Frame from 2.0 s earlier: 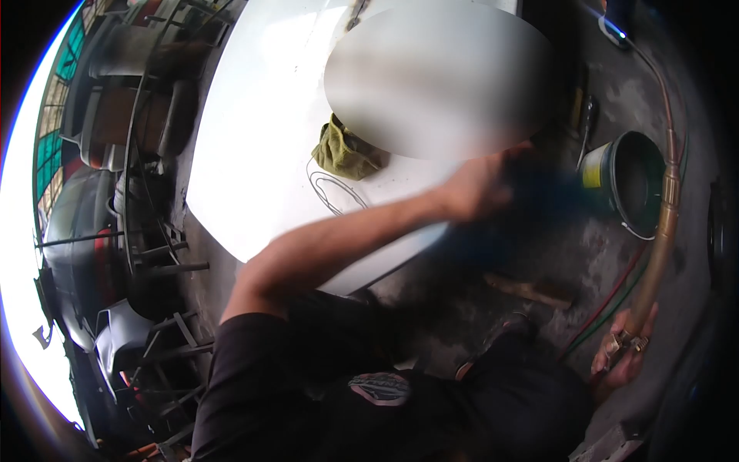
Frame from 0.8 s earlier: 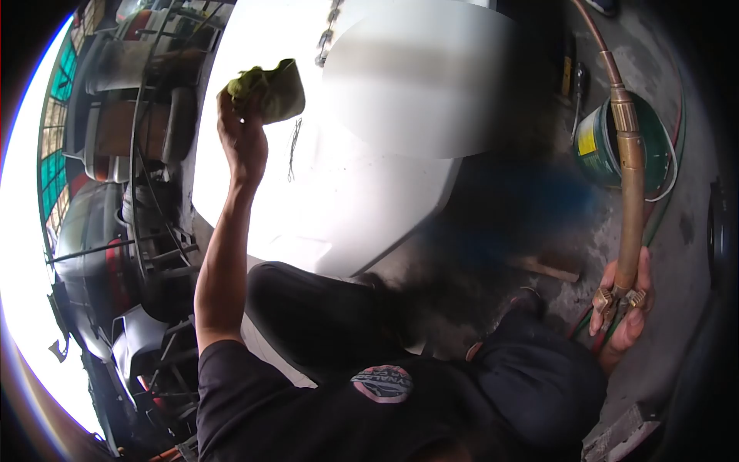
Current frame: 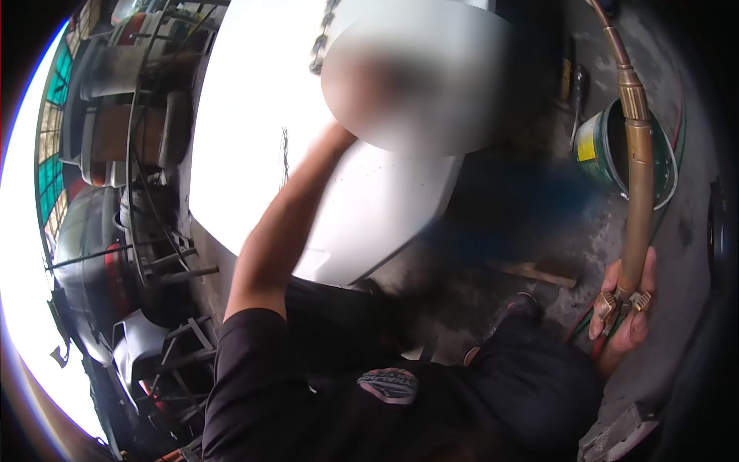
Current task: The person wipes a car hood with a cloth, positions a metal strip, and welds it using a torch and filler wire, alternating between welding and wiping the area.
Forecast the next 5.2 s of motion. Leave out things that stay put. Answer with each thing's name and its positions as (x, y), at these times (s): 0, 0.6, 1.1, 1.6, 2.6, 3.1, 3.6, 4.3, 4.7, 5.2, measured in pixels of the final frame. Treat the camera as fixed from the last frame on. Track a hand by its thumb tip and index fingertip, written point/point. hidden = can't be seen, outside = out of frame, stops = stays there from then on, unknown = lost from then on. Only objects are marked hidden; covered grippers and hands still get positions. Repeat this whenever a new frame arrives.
olive green cloth: (410, 81) (323, 119) (385, 106) (434, 99) (340, 158) (295, 86) (282, 76) (328, 141) (329, 152) (329, 152)
brass welding torch: (637, 139) (638, 159) (631, 155) (620, 131) (610, 147) (609, 150) (606, 152) (606, 161) (652, 187) (635, 153)
left hand: (355, 73)/(360, 63) (312, 119)/(315, 98) (444, 139)/(481, 124) (364, 84)/(384, 70) (319, 158)/(335, 139) (296, 82)/(298, 68) (296, 68)/(301, 64) (330, 159)/(337, 136) (520, 188)/(517, 189) (525, 191)/(528, 181)
right hand: (644, 321)/(648, 240) (644, 331)/(650, 256) (638, 328)/(646, 251) (639, 327)/(645, 241) (630, 326)/(636, 242) (628, 325)/(635, 242) (626, 329)/(634, 244) (633, 331)/(638, 247) (651, 326)/(653, 246) (649, 316)/(650, 241)

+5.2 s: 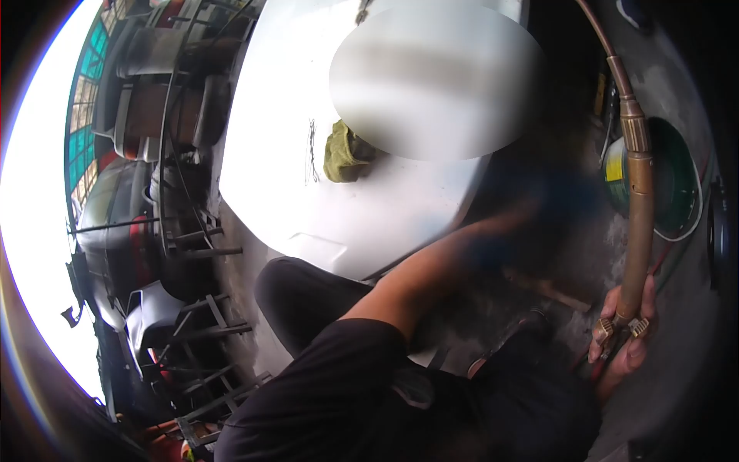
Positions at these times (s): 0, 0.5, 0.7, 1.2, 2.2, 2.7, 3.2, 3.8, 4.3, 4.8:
brass welding torch: (639, 167) (604, 142) (600, 135) (588, 126) (589, 117) (601, 118) (575, 108) (558, 134) (546, 166) (549, 174)
thin coiled filler wire: (313, 150) (313, 150) (313, 150) (301, 126) (250, 128) (231, 77) (234, 76) (242, 87) (245, 75) (242, 66)
dark flat metal strip: hidden (394, 173) (440, 153) stops
left hand: (540, 205)/(544, 195) (384, 158)/(392, 148) (302, 157)/(294, 147) (322, 160)/(320, 129) (236, 132)/(242, 130) (208, 85)/(213, 69) (266, 52)/(271, 40) (269, 60)/(275, 51) (265, 38)/(277, 31) (269, 34)/(280, 26)
right hand: (637, 344)/(649, 264) (635, 349)/(645, 249) (632, 352)/(640, 244) (627, 351)/(637, 239) (633, 356)/(639, 230) (638, 348)/(643, 228) (617, 326)/(621, 213) (610, 315)/(601, 209) (608, 307)/(595, 216) (609, 302)/(594, 215)

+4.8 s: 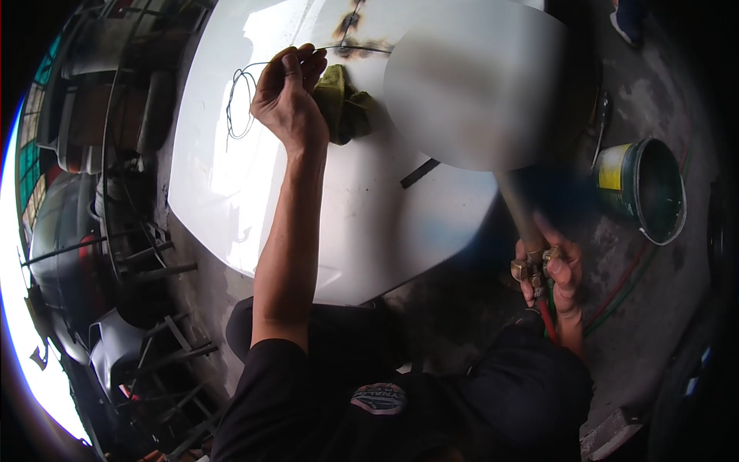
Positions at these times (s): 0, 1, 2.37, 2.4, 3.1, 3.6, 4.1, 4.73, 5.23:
brass welding torch: (507, 185) (531, 186) (534, 189) (528, 189) (501, 184) (500, 182) stops
thin coiled filler wire: (245, 81) (227, 82) (248, 73) (249, 73) stops
left hand: (289, 57)/(297, 50) (256, 64)/(264, 56) (278, 58)/(287, 53) (280, 59)/(287, 54) (288, 59)/(295, 55) stops
right hand: (553, 260)/(537, 209) (576, 267)/(554, 207) (584, 274)/(567, 216) (577, 271)/(560, 215) (545, 253)/(528, 205) (544, 250)/(527, 202) stops

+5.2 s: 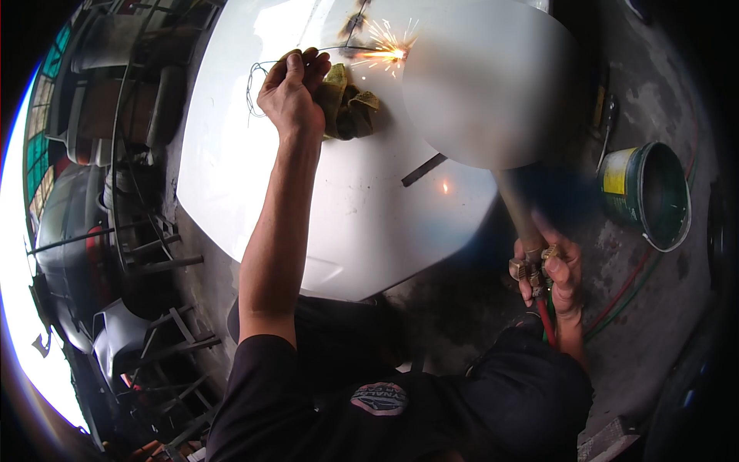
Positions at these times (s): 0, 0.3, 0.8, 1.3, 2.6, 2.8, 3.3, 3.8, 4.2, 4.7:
olive green cloth: (348, 105) (348, 105) (348, 105) (348, 105) (348, 105) (351, 101) (465, 94) (562, 148) (565, 274) (559, 234)
brass welding torch: (507, 185) (506, 184) (505, 182) (504, 181) (612, 165) (611, 164) (620, 155) (650, 155) (660, 187) (658, 190)
thin coiled filler wire: (259, 72) (258, 72) (257, 72) (257, 71) (273, 107) stops
left hand: (292, 56)/(301, 53) (294, 57)/(299, 53) (294, 57)/(299, 53) (294, 57)/(300, 53) (281, 115)/(277, 114) (369, 127)/(347, 78) (434, 84)/(456, 61) (515, 141)/(541, 126) (541, 272)/(559, 252) (537, 234)/(526, 197)
right hand: (551, 259)/(535, 208) (551, 257)/(535, 208) (549, 258)/(533, 207) (547, 257)/(531, 206) (633, 308)/(626, 238) (634, 307)/(627, 236) (637, 313)/(630, 242) (653, 323)/(651, 246) (651, 346)/(657, 271) (650, 341)/(654, 269)

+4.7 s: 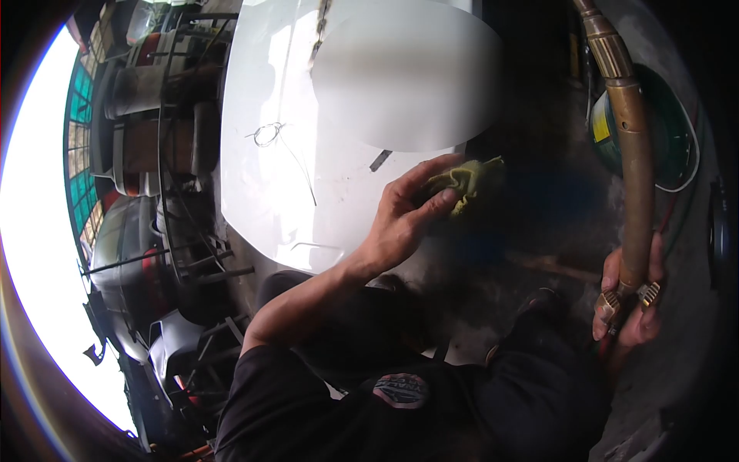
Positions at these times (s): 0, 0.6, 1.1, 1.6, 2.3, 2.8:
olive green cloth: (465, 185) (410, 77) (382, 67) (486, 76) (464, 127) (291, 69)
brass welding torch: (626, 110) (619, 107) (600, 93) (616, 106) (662, 135) (646, 116)
left hand: (459, 193)/(458, 161) (379, 84)/(392, 62) (371, 84)/(387, 73) (465, 94)/(481, 78) (468, 133)/(470, 96) (295, 78)/(299, 70)
right hand: (654, 319)/(651, 218) (653, 315)/(650, 217) (654, 297)/(642, 196) (653, 324)/(646, 221) (645, 382)/(669, 268) (647, 364)/(667, 250)

